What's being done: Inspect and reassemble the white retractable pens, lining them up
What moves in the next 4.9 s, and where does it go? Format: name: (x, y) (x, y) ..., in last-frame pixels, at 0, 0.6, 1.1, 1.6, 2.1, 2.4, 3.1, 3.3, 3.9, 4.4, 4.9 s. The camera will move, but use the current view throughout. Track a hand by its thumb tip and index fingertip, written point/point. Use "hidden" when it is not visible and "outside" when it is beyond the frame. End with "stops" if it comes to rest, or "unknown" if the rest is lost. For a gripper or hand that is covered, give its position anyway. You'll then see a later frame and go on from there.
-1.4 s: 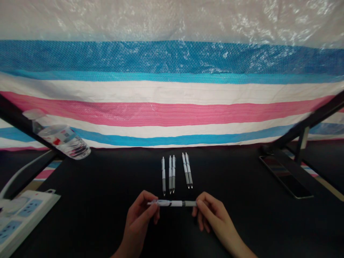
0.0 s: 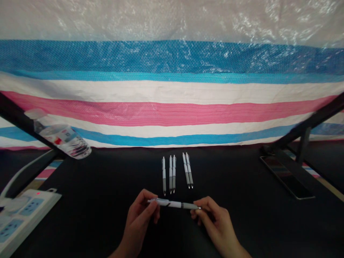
white retractable pen with grey grip: (175, 204) (175, 207) (176, 205) (173, 209) (169, 211) (165, 203) (162, 202) (161, 200) (161, 202) (159, 178) (166, 176)
left hand: (157, 200)/(157, 204) (157, 200)/(158, 204) (157, 199)/(157, 203) (157, 197)/(158, 201) (165, 202)/(167, 201) (162, 192)/(156, 175) (160, 186)/(153, 176) (160, 186)/(151, 175) (160, 186)/(152, 177) (161, 165)/(158, 156) (161, 180)/(162, 166)
right hand: (196, 207)/(192, 211) (195, 209)/(191, 218) (193, 213)/(189, 218) (190, 218)/(190, 228) (183, 226)/(188, 237) (181, 230)/(177, 229) (181, 229)/(176, 227) (181, 228)/(176, 226) (181, 226)/(176, 226) (183, 222)/(178, 216) (188, 215)/(182, 203)

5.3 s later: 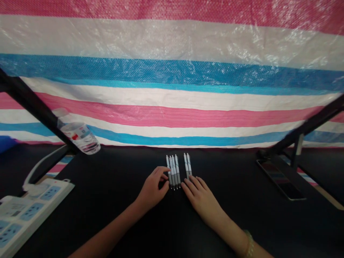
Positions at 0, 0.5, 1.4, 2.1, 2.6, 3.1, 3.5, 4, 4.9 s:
white retractable pen with grey grip: (187, 169) (191, 186) (185, 200) (187, 205) (183, 199) (179, 199) (178, 196) (179, 197) (177, 193)
left hand: (167, 182)/(173, 172) (167, 197)/(174, 188) (170, 197)/(167, 195) (173, 206)/(170, 205) (168, 196)/(169, 197) (165, 194)/(166, 194) (164, 192)/(165, 194) (164, 192)/(164, 194) (158, 189)/(159, 191)
right hand: (189, 192)/(181, 185) (199, 205)/(192, 204) (195, 200)/(191, 202) (193, 206)/(188, 207) (196, 201)/(196, 213) (198, 197)/(194, 205) (195, 198)/(194, 203) (196, 198)/(195, 209) (209, 195)/(209, 199)

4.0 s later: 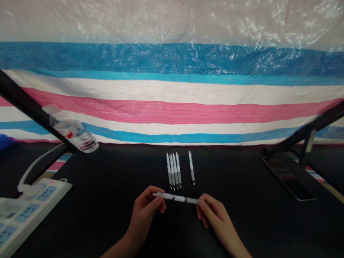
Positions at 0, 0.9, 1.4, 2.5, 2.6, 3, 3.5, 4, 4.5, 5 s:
white retractable pen with grey grip: (180, 199) (178, 195) (181, 197) (177, 199) (178, 200) (177, 199) (177, 199) (168, 179) (165, 173) (166, 172)
left hand: (163, 195)/(164, 195) (158, 191)/(158, 192) (162, 192)/(163, 195) (163, 193)/(164, 197) (163, 193)/(164, 197) (163, 193)/(164, 196) (167, 193)/(167, 190) (168, 167)/(161, 155) (166, 159)/(161, 150) (166, 161)/(162, 152)
right hand: (198, 200)/(197, 211) (212, 197)/(212, 200) (204, 202)/(204, 203) (195, 206)/(193, 203) (195, 205)/(192, 209) (195, 206)/(190, 206) (191, 209)/(189, 217) (192, 210)/(186, 205) (193, 205)/(187, 203) (193, 201)/(187, 202)

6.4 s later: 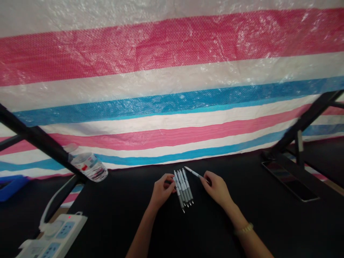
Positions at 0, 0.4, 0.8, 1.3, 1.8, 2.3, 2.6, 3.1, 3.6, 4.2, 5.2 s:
white retractable pen with grey grip: (198, 176) (200, 170) (180, 186) (173, 200) (174, 197) (172, 199) (173, 200) (173, 201) (173, 200) (168, 198) (172, 198)
left hand: (176, 183)/(176, 178) (174, 184)/(174, 176) (172, 179)/(173, 180) (172, 182)/(173, 183) (171, 182)/(170, 183) (171, 182)/(171, 183) (171, 183)/(171, 183) (171, 183)/(171, 184) (171, 182)/(172, 183) (159, 174)/(160, 175) (169, 184)/(168, 183)
right hand: (201, 178)/(206, 185) (209, 170)/(208, 181) (187, 190)/(191, 202) (176, 214)/(168, 226) (177, 210)/(172, 221) (177, 214)/(172, 220) (177, 214)/(173, 222) (177, 216)/(173, 223) (177, 217)/(173, 224) (176, 235)/(177, 232) (177, 214)/(175, 222)

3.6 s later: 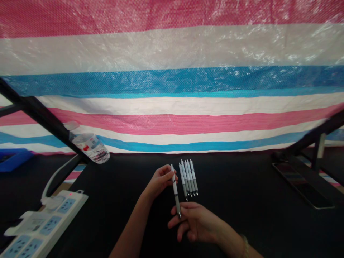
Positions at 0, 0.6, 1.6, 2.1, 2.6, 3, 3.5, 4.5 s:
white retractable pen with grey grip: (175, 191) (170, 187) (174, 188) (175, 189) (175, 187) (177, 188) (179, 187) (176, 182)
left hand: (175, 172)/(175, 173) (163, 163)/(163, 164) (172, 174)/(171, 172) (173, 174)/(172, 172) (173, 174)/(173, 172) (174, 174)/(174, 172) (177, 170)/(173, 165) (174, 168)/(169, 162)
right hand: (179, 208)/(174, 214) (177, 226)/(177, 221) (178, 204)/(175, 211) (179, 203)/(176, 213) (180, 202)/(175, 212) (181, 202)/(181, 217) (176, 219)/(168, 227) (175, 236)/(171, 250)

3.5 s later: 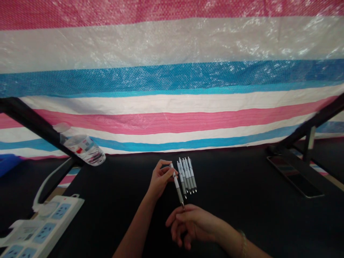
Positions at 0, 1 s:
right hand: (175, 217)/(168, 226) (175, 234)/(172, 248)

